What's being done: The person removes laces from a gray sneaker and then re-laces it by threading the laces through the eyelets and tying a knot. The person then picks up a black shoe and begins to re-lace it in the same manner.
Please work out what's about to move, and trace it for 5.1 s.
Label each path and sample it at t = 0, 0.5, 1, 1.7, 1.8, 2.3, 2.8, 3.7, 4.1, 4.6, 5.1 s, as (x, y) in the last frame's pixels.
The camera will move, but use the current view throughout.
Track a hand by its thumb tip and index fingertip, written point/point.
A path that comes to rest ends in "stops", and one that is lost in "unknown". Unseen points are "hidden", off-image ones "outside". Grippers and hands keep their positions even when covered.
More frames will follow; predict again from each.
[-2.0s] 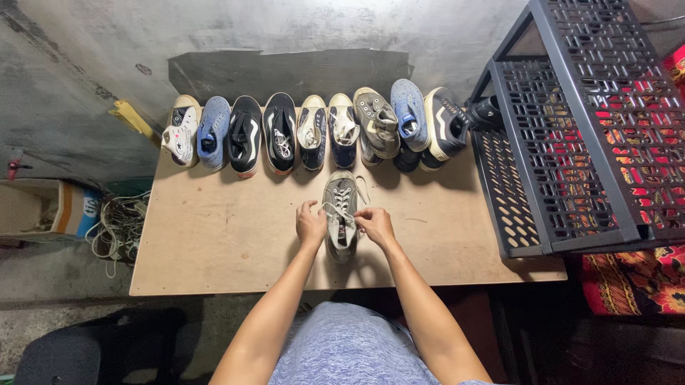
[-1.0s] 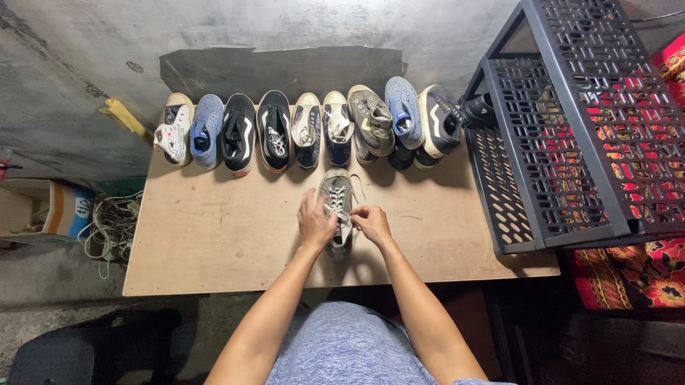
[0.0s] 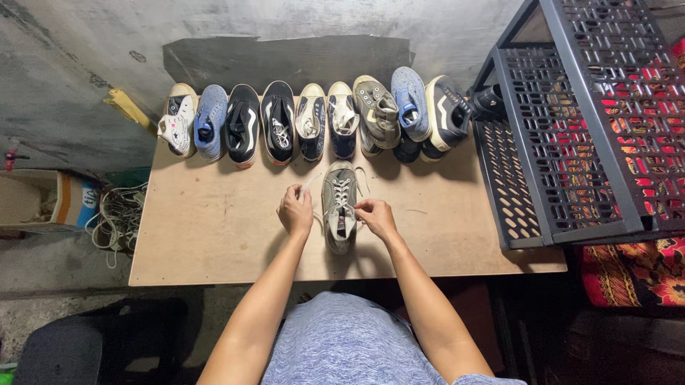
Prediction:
left hand: (306, 190)/(300, 188) (334, 210)/(331, 209) (331, 210)/(332, 209) (331, 211)/(330, 209) (331, 211)/(329, 209) (331, 212)/(329, 211) (331, 212)/(329, 210) (329, 211)/(329, 208) (329, 211)/(330, 208) (328, 211)/(330, 209) (346, 214)/(346, 204)
right hand: (356, 210)/(355, 208) (342, 205)/(342, 198) (345, 200)/(348, 198) (336, 212)/(338, 206) (337, 207)/(340, 202) (347, 192)/(347, 183) (351, 190)/(353, 189) (347, 195)/(349, 193) (359, 181)/(364, 173) (343, 209)/(350, 204) (357, 207)/(358, 203)

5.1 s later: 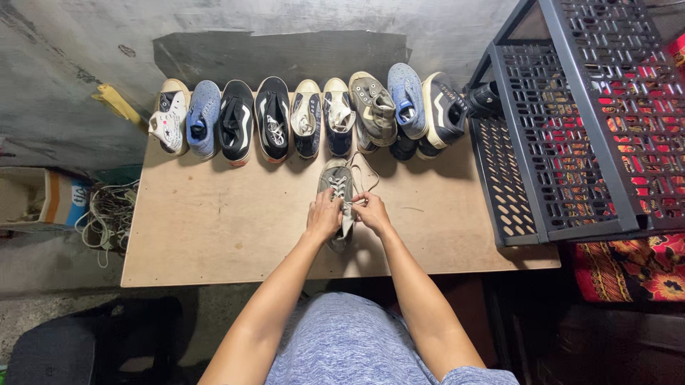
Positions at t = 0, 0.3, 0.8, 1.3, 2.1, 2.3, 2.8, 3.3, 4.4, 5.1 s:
left hand: (341, 213)/(340, 203) (335, 203)/(332, 200) (341, 206)/(339, 194) (307, 191)/(306, 194) (326, 195)/(324, 196) (306, 191)/(301, 189) (342, 212)/(340, 202) (314, 194)/(299, 183) (326, 211)/(324, 210) (325, 212)/(324, 211)
right hand: (352, 206)/(353, 202) (352, 207)/(351, 203) (352, 209)/(349, 205) (353, 209)/(349, 204) (352, 208)/(349, 204) (352, 208)/(348, 205) (352, 207)/(349, 204) (349, 206)/(348, 205) (335, 204)/(336, 201) (331, 211)/(334, 204)

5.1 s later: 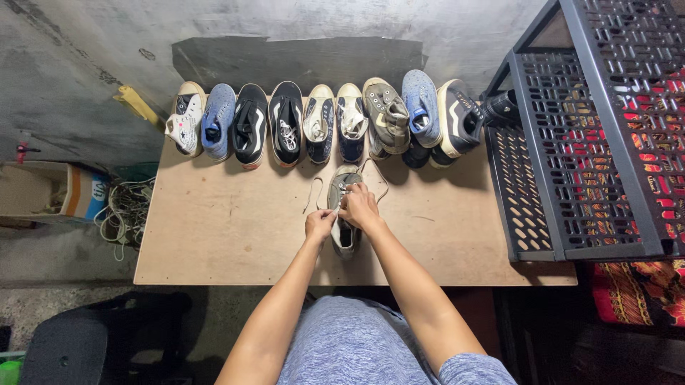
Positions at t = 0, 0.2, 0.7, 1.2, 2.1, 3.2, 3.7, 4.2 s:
left hand: (335, 214)/(334, 213) (335, 214)/(334, 213) (335, 212)/(334, 212) (335, 213)/(334, 212) (337, 212)/(336, 212) (334, 213)/(337, 212) (345, 213)/(347, 201) (330, 203)/(328, 206)
right hand: (341, 213)/(344, 207) (343, 211)/(344, 207) (365, 182)/(371, 170) (343, 213)/(344, 207) (344, 212)/(345, 205) (344, 210)/(354, 207) (361, 210)/(362, 206) (364, 212)/(364, 208)

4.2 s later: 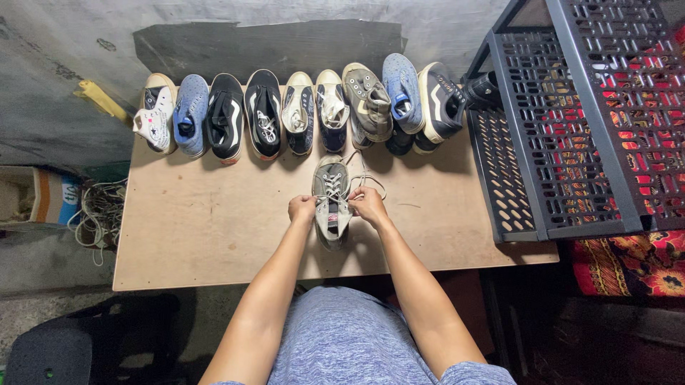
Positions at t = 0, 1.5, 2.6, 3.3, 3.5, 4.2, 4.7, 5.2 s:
left hand: (316, 196)/(313, 199) (336, 204)/(333, 197) (318, 190)/(317, 190) (302, 189)/(288, 184) (326, 193)/(316, 195) (322, 204)/(320, 205) stops
right hand: (350, 204)/(350, 200) (349, 205)/(349, 200) (349, 204)/(349, 199) (347, 199)/(348, 198) (346, 188)/(347, 188) (330, 201)/(328, 194) (348, 180)/(352, 181) (330, 200)/(328, 191)

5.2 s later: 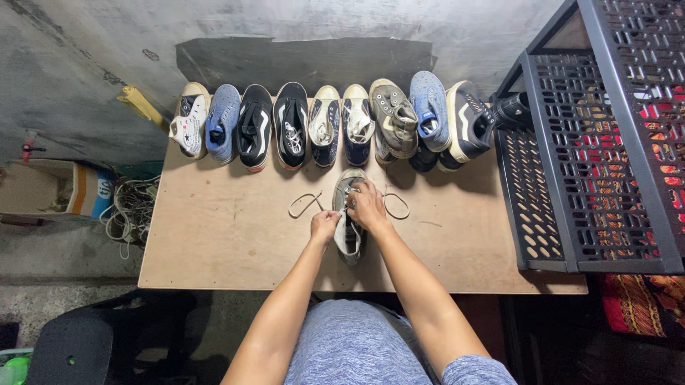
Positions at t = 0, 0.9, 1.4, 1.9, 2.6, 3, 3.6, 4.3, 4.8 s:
left hand: (340, 213)/(339, 214) (339, 214)/(338, 214) (339, 214)/(338, 214) (339, 213)/(338, 213) (339, 214)/(338, 213) (340, 214)/(338, 213) (338, 214)/(337, 212) (339, 213)/(339, 205) (354, 212)/(352, 204)
right hand: (351, 212)/(350, 202) (349, 213)/(351, 206) (375, 184)/(380, 183) (350, 213)/(350, 206) (353, 202)/(354, 190) (349, 210)/(351, 207) (370, 179)/(377, 176) (359, 212)/(362, 212) (362, 214)/(360, 210)

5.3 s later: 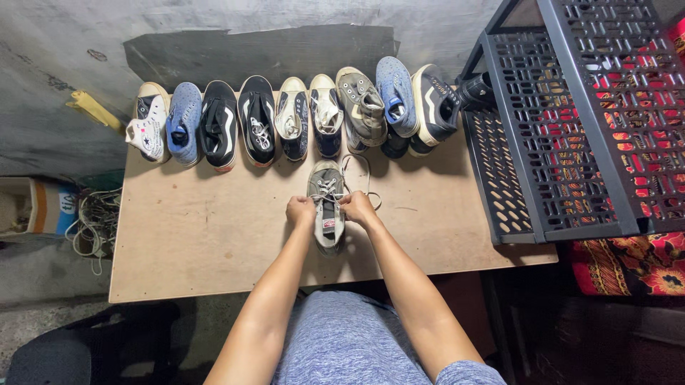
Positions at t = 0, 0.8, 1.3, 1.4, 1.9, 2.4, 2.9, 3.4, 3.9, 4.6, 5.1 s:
left hand: (309, 197)/(305, 200) (295, 197)/(291, 199) (331, 206)/(330, 202) (326, 201)/(325, 199) (309, 191)/(299, 180) (324, 199)/(322, 196) (313, 195)/(303, 184) (324, 198)/(322, 196) (295, 188)/(280, 180) (318, 206)/(315, 204) (317, 205)/(316, 204)
right hand: (340, 208)/(337, 205) (343, 210)/(338, 206) (342, 208)/(338, 206) (342, 208)/(338, 206) (342, 208)/(338, 205) (341, 207)/(337, 205) (341, 209)/(337, 206) (342, 209)/(339, 205) (341, 206)/(338, 204) (332, 192)/(328, 184) (323, 200)/(322, 195)

